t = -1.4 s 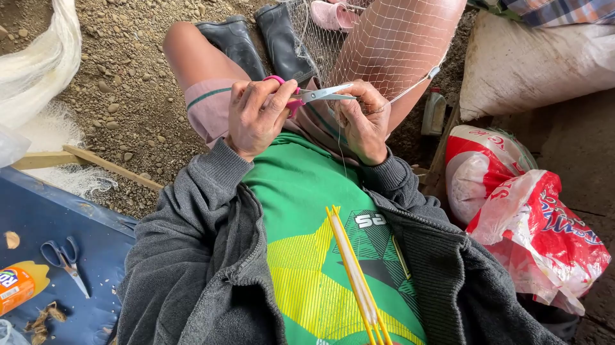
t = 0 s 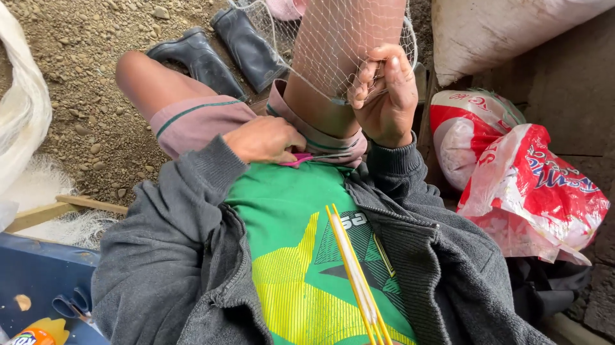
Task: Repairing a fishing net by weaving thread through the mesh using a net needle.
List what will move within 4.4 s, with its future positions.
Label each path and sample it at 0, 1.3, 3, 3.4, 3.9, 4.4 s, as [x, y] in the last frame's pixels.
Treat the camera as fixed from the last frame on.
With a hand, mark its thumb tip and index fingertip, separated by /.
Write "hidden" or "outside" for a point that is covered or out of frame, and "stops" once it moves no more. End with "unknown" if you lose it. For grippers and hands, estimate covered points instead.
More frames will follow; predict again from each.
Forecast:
pink-handled scissors: [299, 158] [274, 166] hidden hidden hidden hidden
yellow net needle: [357, 276] [357, 276] [357, 276] [358, 258] [173, 130] [277, 137]
white mesh fishing net: [336, 48] [344, 56] [344, 65] [331, 71] [366, 77] [313, 88]
left hand: [293, 164]/[290, 152] [251, 163]/[263, 159] [373, 8]/[392, 3] [399, 277]/[413, 264] [199, 101]/[210, 110] [278, 109]/[282, 132]
right hand: [392, 60]/[376, 58] [408, 111]/[396, 102] [403, 77]/[392, 75] [407, 74]/[398, 77] [462, 104]/[455, 87] [381, 134]/[348, 114]

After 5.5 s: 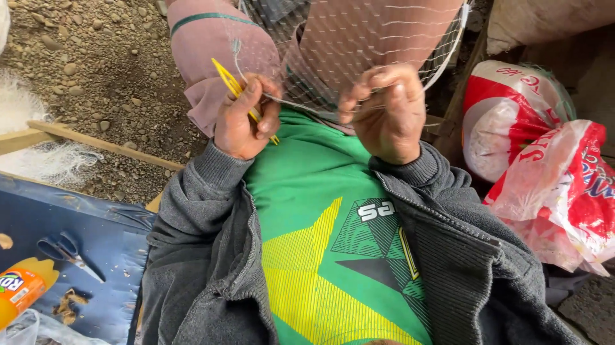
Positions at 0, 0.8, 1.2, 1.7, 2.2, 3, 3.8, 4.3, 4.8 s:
yellow net needle: [245, 101] [253, 107] [271, 98] [228, 103] [280, 68] [285, 39] [267, 32] [338, 65] [347, 149]
white mesh fishing net: [346, 48] [340, 60] [348, 50] [361, 34] [351, 27] [357, 21] [364, 20] [369, 16] [366, 12]
left hand: [255, 84]/[268, 92] [276, 94]/[286, 99] [296, 88]/[306, 93] [222, 92]/[254, 91] [280, 60]/[287, 52] [276, 25]/[286, 25] [304, 22]/[312, 24] [383, 67]/[391, 65] [370, 189]/[374, 184]
right hand: [393, 87]/[378, 86] [378, 120]/[361, 80] [378, 106]/[358, 68] [382, 85]/[350, 54] [351, 81]/[320, 48] [362, 79]/[341, 28] [365, 72]/[336, 48] [349, 76]/[326, 56] [362, 77]/[358, 20]

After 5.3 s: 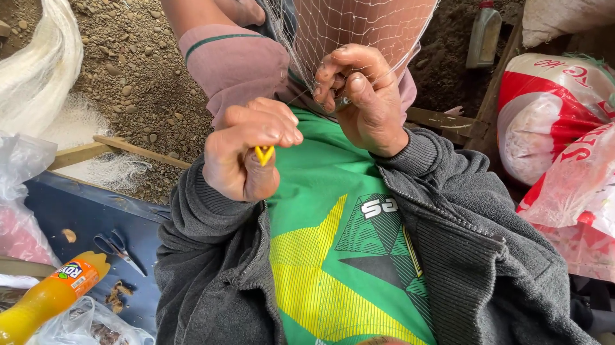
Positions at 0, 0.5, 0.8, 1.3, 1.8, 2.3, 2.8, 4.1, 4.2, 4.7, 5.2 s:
yellow net needle: [263, 153] [295, 133] [293, 125] [340, 79] [293, 128] [314, 144] [283, 173] [226, 169] [226, 170] [295, 116] [313, 99]
white mesh fishing net: [354, 29] [355, 36] [353, 35] [371, 27] [355, 36] [354, 40] stops
left hand: [265, 155]/[273, 139] [294, 141]/[303, 122] [317, 123]/[318, 100] [356, 58]/[361, 49] [320, 107]/[325, 102] [325, 106]/[334, 113] [319, 140]/[326, 127] [259, 154]/[259, 126] [259, 155]/[258, 127] [293, 117]/[304, 93] [311, 94]/[310, 94]
right hand: [355, 81]/[339, 59] [351, 75]/[340, 67] [346, 75]/[340, 70] [339, 85]/[333, 81] [343, 83]/[329, 80] [337, 93]/[326, 84] [331, 90]/[328, 88] [336, 92]/[337, 93] [337, 93]/[336, 94] [343, 94]/[340, 94] [339, 99]/[343, 101]

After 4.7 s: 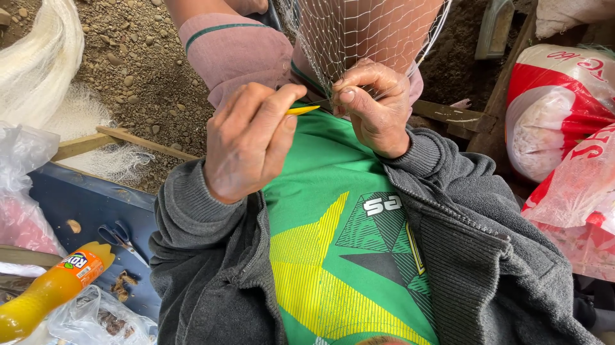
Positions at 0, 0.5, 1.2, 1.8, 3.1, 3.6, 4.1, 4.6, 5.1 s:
yellow net needle: [291, 112] [310, 94] [327, 92] [269, 134] [271, 138] [232, 155] [288, 162] [281, 160] [263, 136]
white mesh fishing net: [361, 34] [356, 34] [350, 25] [344, 26] [348, 32] stops
left hand: [289, 113]/[300, 88] [308, 89]/[306, 89] [368, 100]/[373, 76] [294, 146]/[301, 144] [299, 167]/[310, 165] [258, 147]/[249, 119] [312, 156]/[330, 150] [308, 162]/[324, 156] [272, 145]/[284, 103]
right hand: [342, 89]/[339, 88] [338, 93]/[342, 95] [345, 116]/[345, 97] [327, 91]/[332, 96] [327, 99]/[329, 100] [327, 97]/[330, 98] [320, 105]/[325, 103] [320, 108]/[324, 106] [327, 104]/[328, 102]

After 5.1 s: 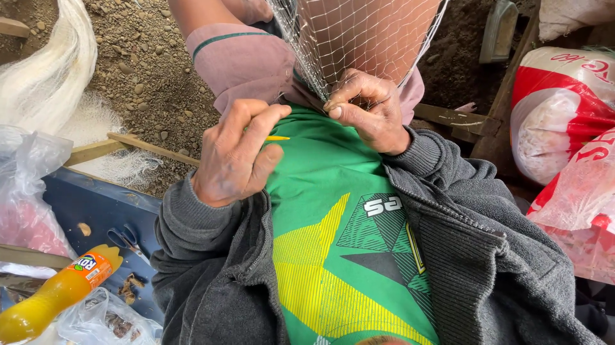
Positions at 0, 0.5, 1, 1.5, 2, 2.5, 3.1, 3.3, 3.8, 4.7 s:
yellow net needle: [268, 139] [300, 112] [315, 107] [271, 155] [238, 94] [251, 119] [251, 100] [269, 112] [269, 150] [292, 184]
white mesh fishing net: [354, 40] [350, 41] [348, 36] [345, 34] [339, 33] [340, 34] [341, 37] [343, 37] [349, 38] [349, 42]
left hand: [277, 148]/[289, 108] [301, 108]/[305, 104] [350, 146]/[361, 101] [282, 188]/[284, 181] [283, 95]/[294, 99] [312, 130]/[304, 136] [302, 112]/[305, 109] [314, 123]/[310, 125] [313, 175]/[313, 181] [302, 171]/[318, 163]
right hand: [330, 108]/[331, 106] [326, 113]/[328, 112] [329, 119]/[333, 114] [315, 106]/[320, 108] [313, 107]/[322, 109] [315, 108]/[322, 109] [315, 108]/[320, 111] [315, 109]/[322, 110] [322, 108]/[325, 109] [320, 117]/[323, 113]

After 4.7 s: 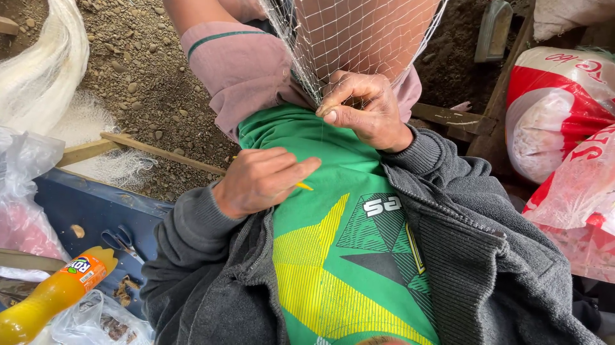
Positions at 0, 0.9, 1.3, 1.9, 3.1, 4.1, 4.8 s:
yellow net needle: [293, 183] [260, 148] [287, 129] [258, 109] [256, 100] [294, 99] [298, 154]
white mesh fishing net: [351, 40] [355, 35] [350, 35] [349, 40] [352, 35] [360, 30] [362, 31]
left hand: [303, 170]/[319, 162] [280, 151]/[286, 113] [280, 129]/[295, 117] [299, 100]/[306, 102] [290, 100]/[295, 90] [324, 97]/[313, 63] [321, 132]/[329, 131]
right hand: [321, 115]/[324, 111] [345, 105]/[335, 96] [344, 104]/[336, 101] [347, 100]/[331, 98] [347, 106]/[349, 97] [364, 96]/[354, 92] [372, 94]/[362, 91]

